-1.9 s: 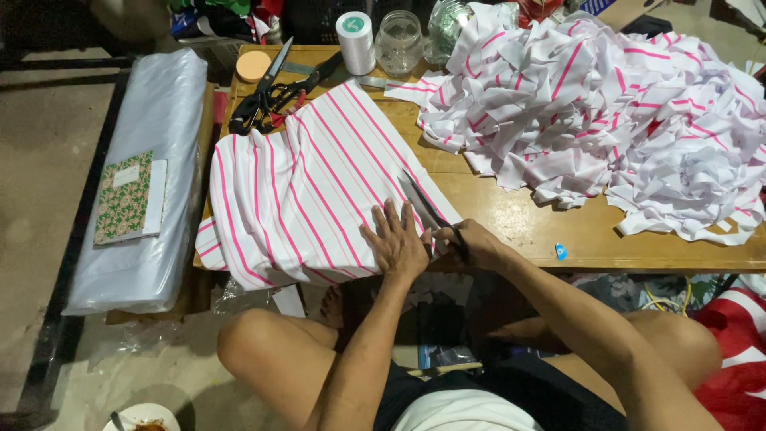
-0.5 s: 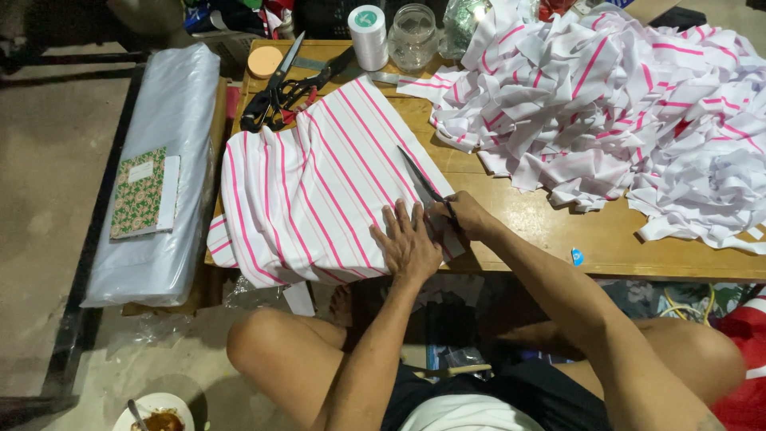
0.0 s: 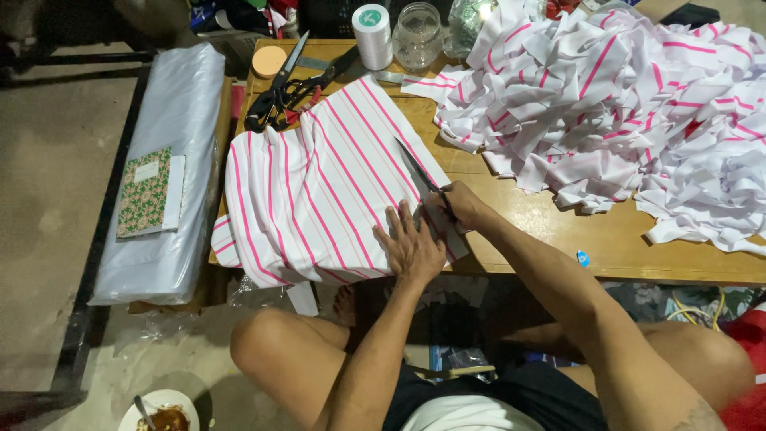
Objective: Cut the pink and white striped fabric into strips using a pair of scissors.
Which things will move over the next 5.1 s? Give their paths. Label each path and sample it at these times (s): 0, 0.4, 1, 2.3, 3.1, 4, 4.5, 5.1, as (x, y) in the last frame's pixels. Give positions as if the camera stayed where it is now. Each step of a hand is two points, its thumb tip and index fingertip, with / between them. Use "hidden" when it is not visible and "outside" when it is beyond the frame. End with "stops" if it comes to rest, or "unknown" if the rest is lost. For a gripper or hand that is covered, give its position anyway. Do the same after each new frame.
pink and white striped fabric piece: (337, 189) (337, 187) (334, 184) (353, 209) stops
black-handled tailor scissors: (434, 188) (425, 176) (417, 164) (460, 220) (450, 213) (443, 202) (438, 193) (433, 183)
left hand: (438, 246)/(419, 216) (439, 245)/(421, 228) (436, 243)/(419, 218) (421, 215)/(392, 181) (424, 220)/(396, 185) stops
right hand: (426, 200)/(435, 212) (414, 187)/(427, 198) (405, 174)/(418, 182) (453, 234)/(464, 247) (437, 223)/(448, 237) (429, 211)/(443, 225) (430, 201)/(442, 214) (424, 192)/(432, 202)

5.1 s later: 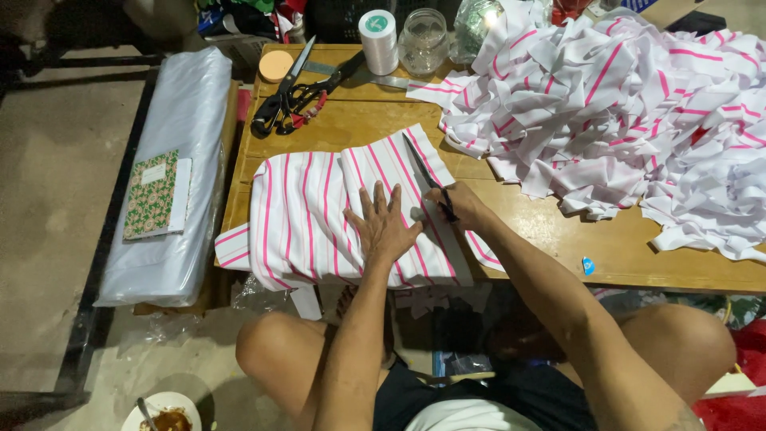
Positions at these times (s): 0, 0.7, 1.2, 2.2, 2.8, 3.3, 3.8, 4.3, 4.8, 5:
pink and white striped fabric piece: (353, 213) (352, 213) (353, 215) (336, 221) (340, 222) (344, 226) (345, 222) (340, 217) (345, 211) (336, 204)
black-handled tailor scissors: (436, 184) (432, 177) (433, 175) (487, 211) (512, 219) stops
pink and white fabric strip: hidden hidden hidden (453, 206) (456, 238) (570, 95) hidden hidden hidden hidden
left hand: (422, 223)/(396, 188) (421, 226)/(396, 189) (423, 224)/(396, 188) (399, 229)/(390, 192) (402, 261)/(395, 207) (407, 255)/(395, 204) (394, 213)/(374, 176) (383, 193)/(361, 164) (408, 230)/(389, 179) (383, 212)/(363, 166)
right hand: (427, 194)/(435, 204) (418, 184)/(429, 195) (423, 184)/(433, 194) (490, 232)/(493, 217) (460, 265)/(453, 265) (561, 129)/(579, 103) (461, 280)/(455, 252) (463, 287)/(467, 254) (460, 282)/(465, 259) (509, 254)/(518, 247)

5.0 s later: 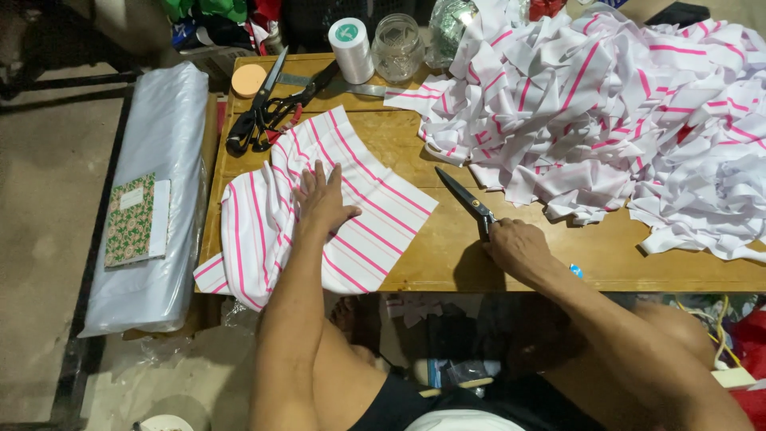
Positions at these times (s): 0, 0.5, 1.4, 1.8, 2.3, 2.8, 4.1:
black-handled tailor scissors: (481, 214) (485, 232) (488, 285) (483, 282) (483, 282) (478, 284) (443, 269)
left hand: (359, 211)/(337, 166) (418, 271)/(395, 211) (423, 266)/(390, 211) (423, 266)/(392, 211) (423, 266)/(392, 211) (425, 259)/(391, 216) (427, 274)/(396, 225)
right hand: (490, 246)/(498, 239) (487, 257)/(503, 247) (483, 303)/(508, 316) (478, 299)/(499, 308) (481, 295)/(503, 305) (480, 302)/(503, 311) (449, 284)/(468, 291)

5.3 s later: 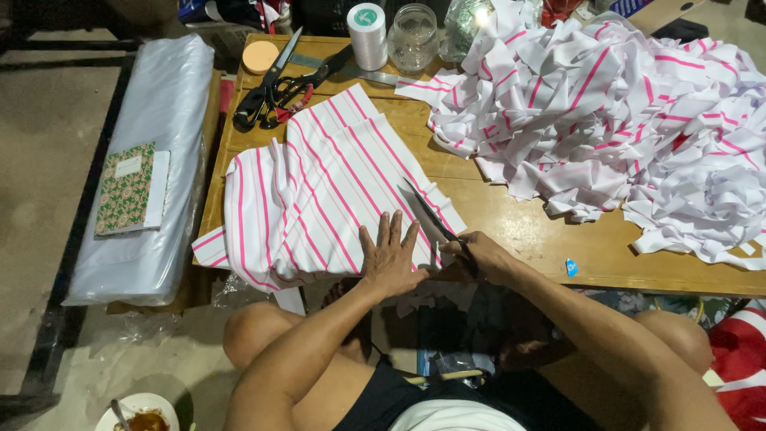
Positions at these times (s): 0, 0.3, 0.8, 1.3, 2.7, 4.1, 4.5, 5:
pink and white striped fabric piece: (324, 192) (325, 190) (326, 189) (328, 189) (336, 197) stops
black-handled tailor scissors: (448, 233) (445, 233) (438, 224) (432, 217) (439, 230) (433, 210) (432, 208) (424, 198)
left hand: (428, 272)/(416, 221) (434, 273)/(417, 222) (431, 280)/(419, 225) (437, 284)/(419, 229) (387, 225)/(365, 176) (391, 232)/(361, 180) stops
right hand: (437, 247)/(454, 259) (437, 248)/(453, 259) (428, 236)/(443, 247) (423, 230)/(436, 240) (432, 242)/(443, 255) (421, 217)/(433, 232) (419, 218)/(434, 231) (415, 207)/(427, 220)

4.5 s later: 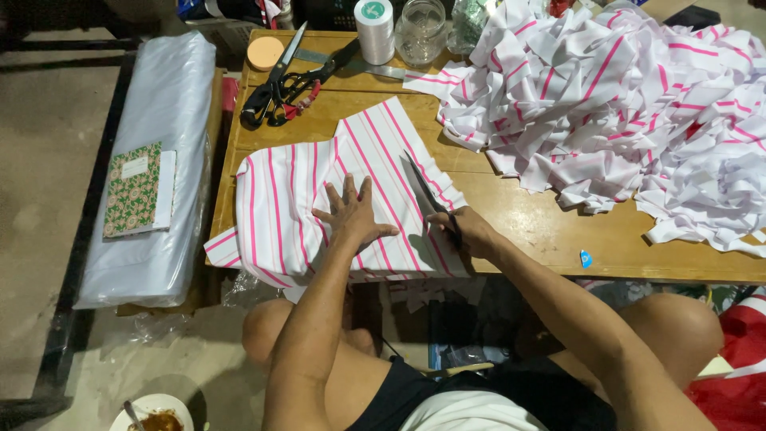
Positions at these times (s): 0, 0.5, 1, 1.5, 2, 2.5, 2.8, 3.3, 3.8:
black-handled tailor scissors: (438, 206) (430, 196) (424, 188) (420, 182) (410, 168) (411, 166) (408, 163) (406, 155) (413, 136)
left hand: (397, 232)/(367, 180) (396, 233)/(367, 181) (396, 235)/(366, 182) (392, 239)/(369, 183) (392, 239)/(387, 188) (394, 240)/(387, 190) (393, 242)/(386, 192) (394, 243)/(386, 193) (387, 231)/(377, 185)
right hand: (426, 216)/(440, 229) (421, 206)/(433, 218) (415, 194)/(427, 205) (409, 190)/(422, 201) (401, 180)/(413, 191) (403, 178)/(413, 189) (398, 173)/(408, 183) (395, 164)/(406, 175) (405, 150)/(414, 160)

